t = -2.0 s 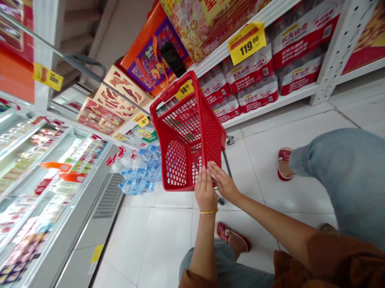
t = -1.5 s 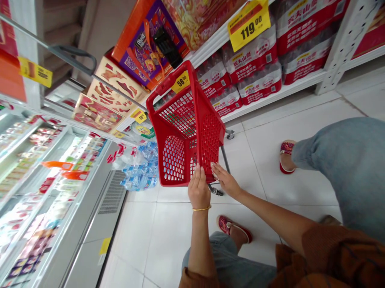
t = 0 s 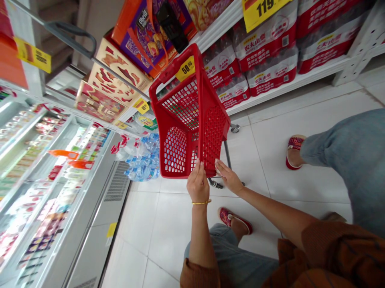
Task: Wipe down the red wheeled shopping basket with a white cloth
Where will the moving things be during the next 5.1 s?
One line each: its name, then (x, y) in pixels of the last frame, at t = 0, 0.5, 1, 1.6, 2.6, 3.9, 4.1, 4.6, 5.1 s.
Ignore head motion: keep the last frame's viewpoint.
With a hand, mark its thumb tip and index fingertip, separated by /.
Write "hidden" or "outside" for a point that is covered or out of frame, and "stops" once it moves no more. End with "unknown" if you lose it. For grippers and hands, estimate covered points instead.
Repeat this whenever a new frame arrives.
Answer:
red wheeled shopping basket: (189, 120) (189, 121) (187, 123) (185, 127) (181, 131) (176, 136) stops
white cloth: (217, 163) (205, 159) (211, 162) (197, 162) (191, 163) (187, 161) (189, 158) (190, 149) (188, 158)
left hand: (203, 172)/(204, 161) (202, 173)/(202, 161) (201, 173)/(199, 162) (191, 180)/(193, 169) (191, 182)/(190, 170) (191, 178)/(188, 167) stops
right hand: (221, 173)/(215, 163) (209, 170)/(202, 160) (215, 172)/(208, 163) (205, 168)/(193, 167) (197, 172)/(185, 173) (193, 169)/(181, 169) (195, 162)/(185, 164) (195, 154)/(184, 152) (196, 162)/(182, 163)

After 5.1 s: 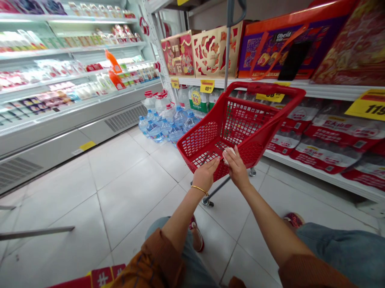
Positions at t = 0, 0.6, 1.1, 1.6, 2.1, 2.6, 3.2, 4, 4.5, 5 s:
red wheeled shopping basket: (236, 131) (241, 131) (245, 129) (247, 131) (242, 132) stops
white cloth: (229, 154) (223, 162) (218, 172) (223, 174) (218, 172) (217, 178) (222, 167) (226, 170) (227, 167) (226, 159)
left hand: (211, 169)/(220, 159) (209, 170)/(221, 158) (211, 169)/(220, 157) (213, 172)/(221, 165) (212, 177)/(218, 171) (208, 174)/(215, 169) (212, 174)/(216, 170) (212, 175)/(213, 172) (215, 174)/(215, 165) (214, 173)/(213, 166)
right hand: (229, 163)/(224, 153) (220, 171)/(224, 159) (213, 180)/(217, 172) (217, 182)/(223, 172) (212, 181)/(217, 172) (213, 187)/(216, 178) (214, 175)/(220, 166) (218, 177)/(225, 168) (218, 175)/(225, 166) (218, 168)/(222, 158)

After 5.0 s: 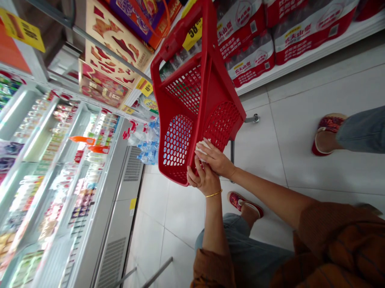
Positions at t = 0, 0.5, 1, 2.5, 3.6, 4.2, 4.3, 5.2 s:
red wheeled shopping basket: (197, 106) (196, 107) (196, 108) (189, 115) (186, 120) (182, 122) (182, 122) (187, 122)
white cloth: (203, 147) (215, 153) (219, 157) (201, 148) (191, 152) (192, 140) (192, 140) (196, 145)
left hand: (207, 164)/(203, 158) (206, 164)/(204, 158) (204, 165)/(203, 160) (207, 165)/(205, 156) (202, 171)/(202, 162) (197, 173)/(198, 166) (201, 172)/(200, 165) (204, 170)/(202, 159)
right hand: (204, 161)/(196, 152) (216, 163)/(209, 157) (221, 167)/(214, 159) (206, 158)/(194, 155) (201, 161)/(186, 160) (197, 146)/(185, 145) (196, 147)/(185, 145) (201, 154)/(188, 152)

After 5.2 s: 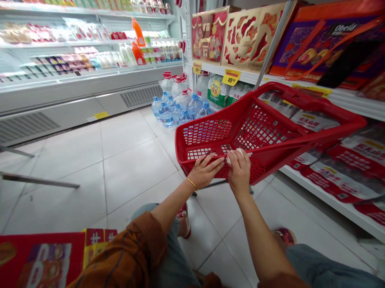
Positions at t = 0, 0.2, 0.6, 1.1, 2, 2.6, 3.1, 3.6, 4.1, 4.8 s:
red wheeled shopping basket: (251, 138) (252, 139) (253, 137) (249, 136) (248, 135) (244, 135) (241, 134) (243, 134) stops
white cloth: (238, 154) (234, 158) (229, 167) (221, 174) (218, 171) (223, 166) (215, 171) (216, 175) (224, 164) (232, 162)
left hand: (215, 171)/(225, 164) (215, 169)/(223, 163) (216, 168)/(224, 161) (213, 166)/(222, 161) (213, 168)/(223, 162) (210, 170)/(218, 163) (212, 165)/(211, 159) stops
right hand: (232, 162)/(228, 151) (229, 167)/(229, 156) (222, 175)/(223, 165) (216, 182)/(214, 172) (213, 176)/(217, 167) (215, 170)/(216, 161) (209, 176)/(214, 168) (208, 180)/(212, 171) (214, 168)/(222, 162) (220, 167)/(229, 158)

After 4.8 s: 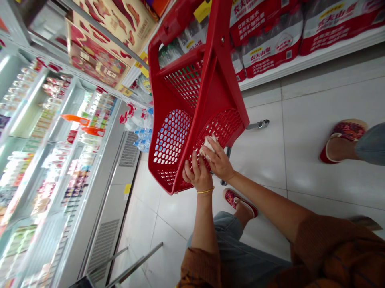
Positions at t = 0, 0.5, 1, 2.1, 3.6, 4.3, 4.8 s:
white cloth: (209, 144) (204, 140) (216, 148) (215, 147) (220, 152) (209, 133) (219, 142)
left hand: (204, 161)/(201, 156) (203, 162)/(201, 156) (203, 163)/(201, 156) (205, 164)/(202, 157) (208, 164)/(205, 156) (206, 154)/(202, 145) (208, 155)/(203, 146)
right hand: (206, 157)/(200, 147) (203, 153)/(197, 143) (213, 159)/(210, 149) (213, 158)/(212, 146) (218, 160)/(219, 148) (205, 147)/(198, 136) (214, 152)/(214, 139)

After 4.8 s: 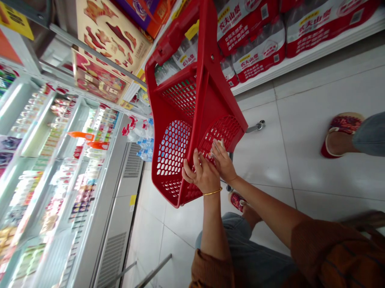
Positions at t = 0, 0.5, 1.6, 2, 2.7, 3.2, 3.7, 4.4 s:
white cloth: (217, 146) (223, 159) (221, 157) (215, 141) (201, 134) (217, 146) (216, 144) (218, 147)
right hand: (213, 156)/(212, 144) (222, 166)/(220, 155) (220, 166)/(216, 155) (213, 153)/(209, 140) (202, 147)/(192, 138) (217, 156)/(213, 147) (216, 156)/(209, 145) (216, 158)/(212, 149)

